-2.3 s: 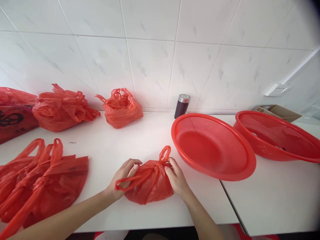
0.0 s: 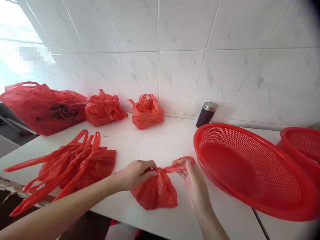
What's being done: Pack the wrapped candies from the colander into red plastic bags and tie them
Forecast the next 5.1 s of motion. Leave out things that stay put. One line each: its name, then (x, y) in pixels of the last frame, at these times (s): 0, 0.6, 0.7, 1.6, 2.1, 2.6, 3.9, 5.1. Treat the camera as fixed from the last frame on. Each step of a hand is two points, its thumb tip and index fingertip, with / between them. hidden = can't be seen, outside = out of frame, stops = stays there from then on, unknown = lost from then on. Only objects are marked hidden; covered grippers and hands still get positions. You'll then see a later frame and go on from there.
red plastic bag of candies: (155, 189) (109, 168) (90, 166) stops
open red bag of spare bags: (147, 113) (147, 113) (147, 113) (149, 113) (151, 105) hidden hidden (145, 108)
left hand: (158, 172)/(156, 177) (122, 174)/(123, 165) (127, 184)/(131, 170) (152, 107)/(152, 105) (150, 94)/(149, 95) unknown
right hand: (187, 160)/(178, 165) (166, 174)/(165, 178) (166, 176)/(165, 180) (167, 184)/(164, 185) (165, 186)/(163, 184) (167, 184)/(164, 183) (165, 158)/(169, 143) outside

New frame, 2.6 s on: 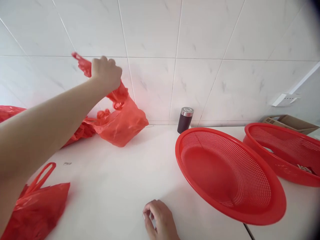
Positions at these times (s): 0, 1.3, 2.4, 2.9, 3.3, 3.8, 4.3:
small red plastic bag: hidden (146, 162) (142, 168) (142, 168) (142, 168) (140, 171) (158, 186)
red plastic colander: (230, 175) (230, 175) (230, 175) (245, 174) (295, 190) outside outside
red plastic colander: (286, 152) (286, 152) (286, 152) outside (314, 142) (209, 170) (225, 159)
red candy packet with white label: hidden hidden hidden hidden (270, 143) (197, 177) (209, 164)
handful of red wrapped candies: hidden hidden hidden outside (311, 164) (220, 187) (228, 175)
right hand: (150, 216)/(146, 217) (146, 181)/(149, 161) (307, 182)/outside outside outside (254, 218)/(253, 203) (193, 220)/(199, 197)

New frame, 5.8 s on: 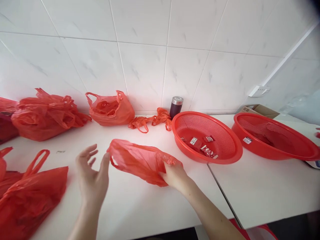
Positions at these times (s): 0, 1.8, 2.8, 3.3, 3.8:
small red plastic bag: (142, 162) (171, 187) hidden hidden (157, 182)
red candy packet with white label: (194, 141) (165, 180) (169, 177) (169, 177) hidden
handful of red wrapped candies: (208, 151) (208, 151) (208, 138) (182, 140) (155, 169)
left hand: (109, 155)/(98, 148) (148, 176)/(148, 158) unknown
right hand: (162, 172)/(159, 157) (185, 164)/(180, 151) (208, 143)/(204, 138) (183, 142)/(179, 139) (158, 182)/(151, 170)

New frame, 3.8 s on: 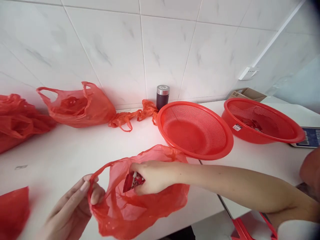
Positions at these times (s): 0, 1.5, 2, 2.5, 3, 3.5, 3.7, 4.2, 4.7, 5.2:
small red plastic bag: (140, 193) (145, 231) (127, 205) (127, 201) (127, 211) (133, 178) (136, 200) (132, 166) (141, 181) (143, 175)
left hand: (90, 182)/(95, 201) (132, 170)/(133, 156) (125, 164)/(134, 125) (134, 167)/(141, 126) (131, 134)/(133, 155) (114, 151)/(126, 155) (116, 144)/(132, 136) (78, 199)/(87, 206) (128, 154)/(138, 142) (125, 154)/(131, 144)

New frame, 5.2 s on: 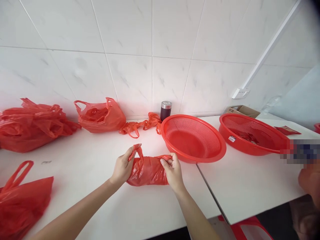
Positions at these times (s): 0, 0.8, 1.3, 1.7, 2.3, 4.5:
small red plastic bag: (148, 170) (84, 145) (122, 180) (133, 176) (139, 187) hidden
left hand: (135, 151)/(140, 145) (98, 154)/(101, 156) (126, 185)/(128, 169) (140, 175)/(143, 161) (143, 174)/(146, 155) unknown
right hand: (162, 158)/(167, 159) (147, 175)/(154, 179) (133, 177)/(132, 175) (143, 161)/(137, 167) (142, 171)/(139, 166) outside

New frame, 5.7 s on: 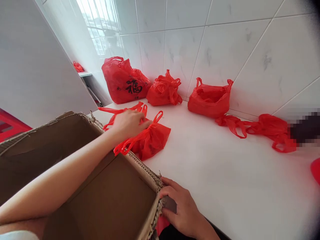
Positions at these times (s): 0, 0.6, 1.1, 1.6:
red plastic bag of candies: (150, 139) (82, 115) (96, 161) (97, 155)
left hand: (147, 122)/(140, 122) (69, 101)/(79, 104) (94, 152)/(89, 155) (102, 107)/(102, 105)

